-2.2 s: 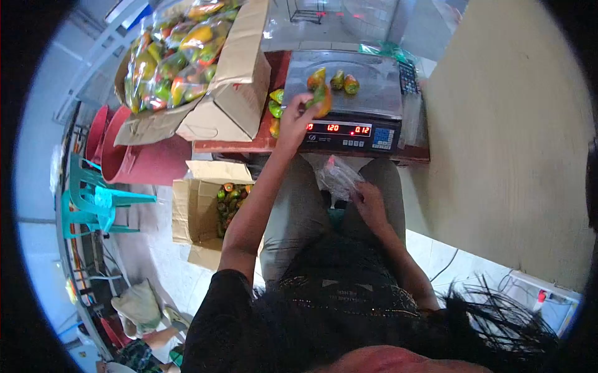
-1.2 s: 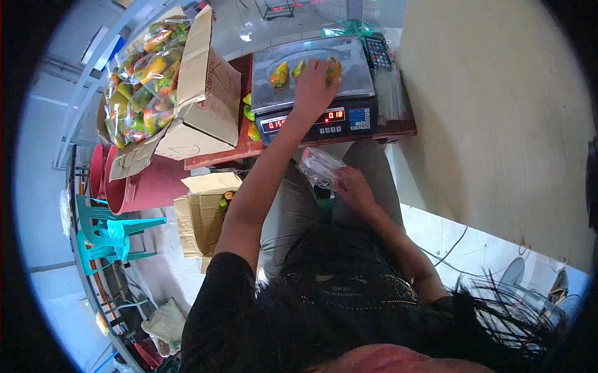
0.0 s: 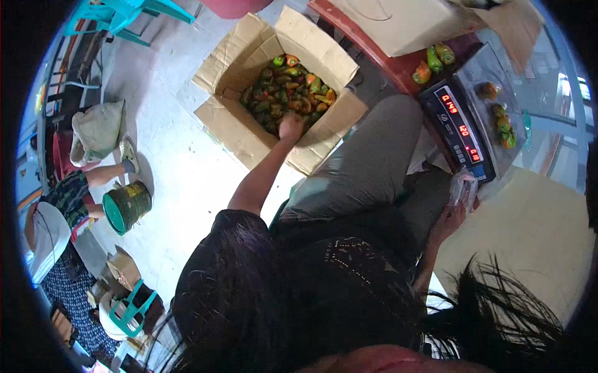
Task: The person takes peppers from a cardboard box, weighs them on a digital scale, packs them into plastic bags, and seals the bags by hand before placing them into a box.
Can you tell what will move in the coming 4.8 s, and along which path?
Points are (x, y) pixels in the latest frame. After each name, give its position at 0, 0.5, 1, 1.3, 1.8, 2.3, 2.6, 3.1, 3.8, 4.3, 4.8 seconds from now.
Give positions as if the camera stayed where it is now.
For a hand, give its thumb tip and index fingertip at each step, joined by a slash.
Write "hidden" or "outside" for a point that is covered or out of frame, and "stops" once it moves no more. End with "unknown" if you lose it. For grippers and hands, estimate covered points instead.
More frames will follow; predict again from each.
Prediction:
small slim yellow pepper: hidden hidden hidden hidden hidden hidden hidden hidden hidden (410, 91) (497, 112)
left hand: (302, 119)/(298, 118) (294, 127)/(290, 127) (287, 123)/(286, 119) (301, 113)/(299, 106) (307, 122)/(305, 115) (331, 98)/(328, 86) (324, 94)/(323, 89) (314, 108)/(309, 97) (305, 99)/(299, 94) (415, 101)/(412, 89) (501, 123)/(501, 112)

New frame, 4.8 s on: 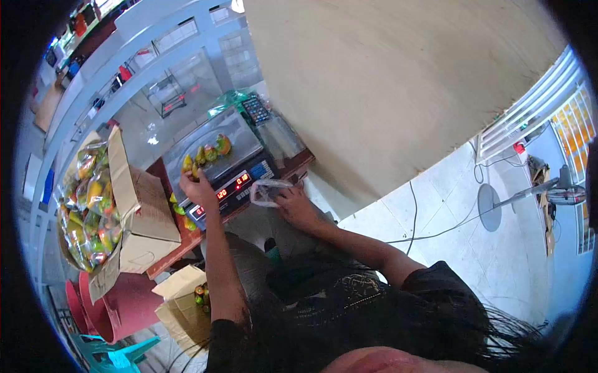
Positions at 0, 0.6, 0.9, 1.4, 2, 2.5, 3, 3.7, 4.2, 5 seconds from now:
clear plastic bag: (268, 193) (268, 193) (269, 193) (261, 198) (250, 207) (254, 208) (244, 211) (248, 214) (250, 211) (272, 194)
large green-orange pepper: (222, 145) (222, 145) (222, 145) (222, 145) (222, 145) (222, 145) (222, 145) (220, 140) (222, 140) (271, 215)
small green-red pepper: (210, 153) (210, 153) (210, 153) (210, 153) (210, 153) (210, 153) (210, 153) (213, 153) (215, 153) (282, 208)
left hand: (200, 170)/(190, 172) (199, 166)/(188, 173) (196, 163)/(186, 170) (217, 206)/(208, 206) (240, 214)/(233, 218) (250, 229)/(243, 223) (239, 231)/(232, 227) (241, 230)/(235, 227) (242, 229)/(236, 225) (263, 215)/(260, 205)
right hand: (281, 208)/(278, 200) (282, 208)/(277, 199) (282, 208)/(277, 200) (276, 212)/(270, 205) (269, 220)/(256, 212) (268, 221)/(256, 212) (232, 174)/(228, 163) (205, 161)/(205, 146) (215, 162)/(209, 147) (277, 229)/(259, 216)

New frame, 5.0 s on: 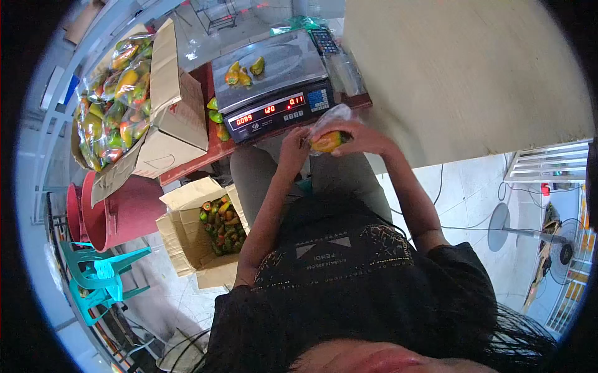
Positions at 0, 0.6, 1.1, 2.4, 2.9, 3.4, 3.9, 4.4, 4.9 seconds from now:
clear plastic bag: (329, 122) (340, 127) (335, 128) (312, 119) (313, 122) (313, 125) (307, 152) (298, 160) (297, 159)
large green-orange pepper: (327, 142) (345, 144) (339, 148) (320, 120) (322, 118) hidden hidden hidden hidden
small green-red pepper: (344, 137) hidden hidden (330, 136) (328, 136) (317, 129) hidden hidden hidden
left hand: (312, 141)/(313, 130) (325, 147)/(328, 140) (317, 137)/(318, 129) (320, 142)/(315, 143) (311, 145)/(308, 142) (303, 137)/(305, 137) (293, 148)/(298, 150) (287, 165)/(283, 161) (285, 156)/(287, 157)
right hand: (333, 157)/(317, 138) (348, 160)/(334, 138) (338, 160)/(330, 142) (331, 122)/(326, 114) (330, 126)/(327, 115) (310, 134)/(312, 124) (288, 160)/(288, 156) stops

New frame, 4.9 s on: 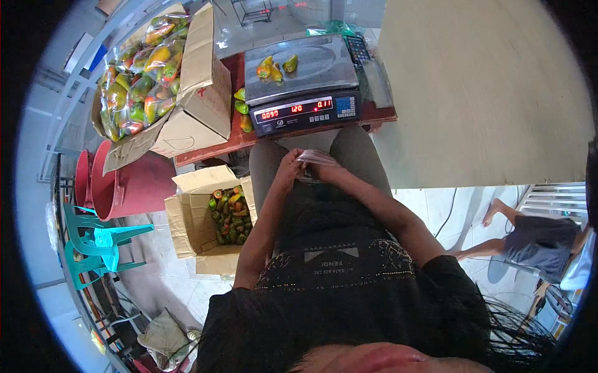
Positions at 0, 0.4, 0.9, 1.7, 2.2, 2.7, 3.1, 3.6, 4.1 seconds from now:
clear plastic bag: (317, 161) (308, 165) (319, 163) (317, 163) (319, 157) (308, 154) (302, 161) (307, 149) (302, 149)
yellow-orange pepper: (265, 68) (265, 68) (264, 65) (272, 67) (340, 158) (333, 157) (328, 157) (323, 156) (305, 152)
small slim yellow pepper: (276, 73) (276, 73) (277, 74) (279, 75) (324, 145) (309, 149) (301, 158) hidden hidden
left hand: (306, 157)/(307, 158) (303, 151)/(306, 152) (306, 156)/(308, 155) (302, 151)/(305, 150) (308, 145)/(309, 145) (337, 149)/(333, 145) (329, 153)/(327, 148) (297, 146)/(298, 143) (293, 139)/(296, 136)
right hand: (308, 165)/(307, 161) (302, 162)/(299, 160) (262, 83)/(251, 65) (276, 80)/(267, 68) (343, 161)/(335, 142) (336, 157)/(325, 142) (326, 160)/(316, 153) (324, 159)/(319, 149) (311, 158)/(304, 143)

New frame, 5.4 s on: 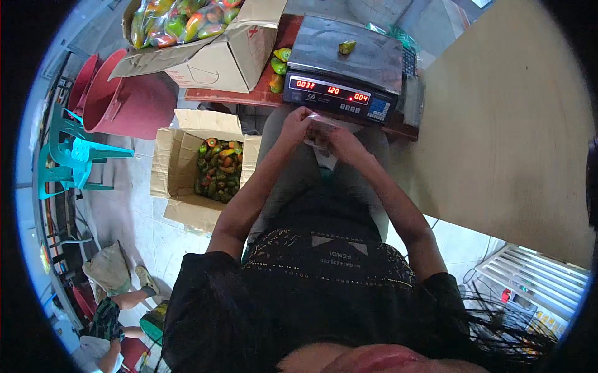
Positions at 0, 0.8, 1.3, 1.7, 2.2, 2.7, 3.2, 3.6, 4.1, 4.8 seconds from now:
clear plastic bag: (323, 131) (339, 148) (338, 148) (337, 147) (340, 147) (341, 146) (337, 149) (338, 149) (342, 155) (344, 154)
left hand: (314, 117)/(314, 116) (336, 147)/(333, 143) (336, 146)/(334, 142) (335, 146)/(335, 141) (335, 147)/(332, 141) (332, 147)/(333, 141) (336, 146)/(335, 140) (336, 143)/(333, 139) (337, 147)/(336, 142) (340, 144)/(337, 143)
right hand: (327, 142)/(325, 134) (343, 150)/(343, 140) (345, 154)/(344, 144) (342, 150)/(343, 145) (344, 151)/(343, 141) (342, 152)/(342, 143) (343, 152)/(342, 143) (345, 153)/(345, 145) (366, 176)/(348, 151) (454, 188)/(428, 180)

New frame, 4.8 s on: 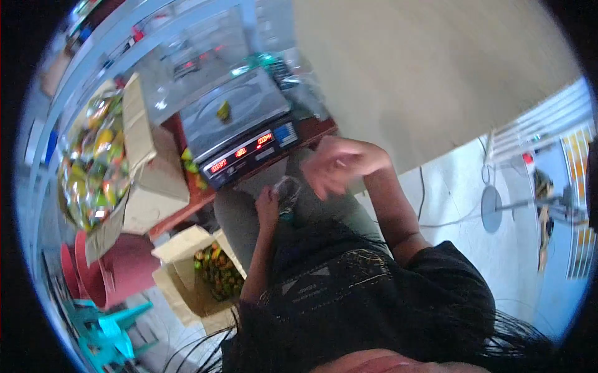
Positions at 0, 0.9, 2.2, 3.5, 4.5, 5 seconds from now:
clear plastic bag: (286, 193) (289, 191) (289, 192) (292, 190) (277, 159) (274, 140)
olive green pepper: (223, 112) (223, 112) (223, 112) (223, 112) (275, 132) (286, 112)
left hand: (276, 190)/(274, 189) (276, 195)/(273, 192) (277, 198)/(274, 192) (279, 195)/(277, 191) (263, 143)/(266, 146) (271, 102)/(265, 99)
right hand: (333, 180)/(322, 184) (288, 165)/(294, 164) (285, 174)/(285, 170) (266, 140)/(267, 137) (281, 143)/(270, 124) (285, 125)/(278, 105)

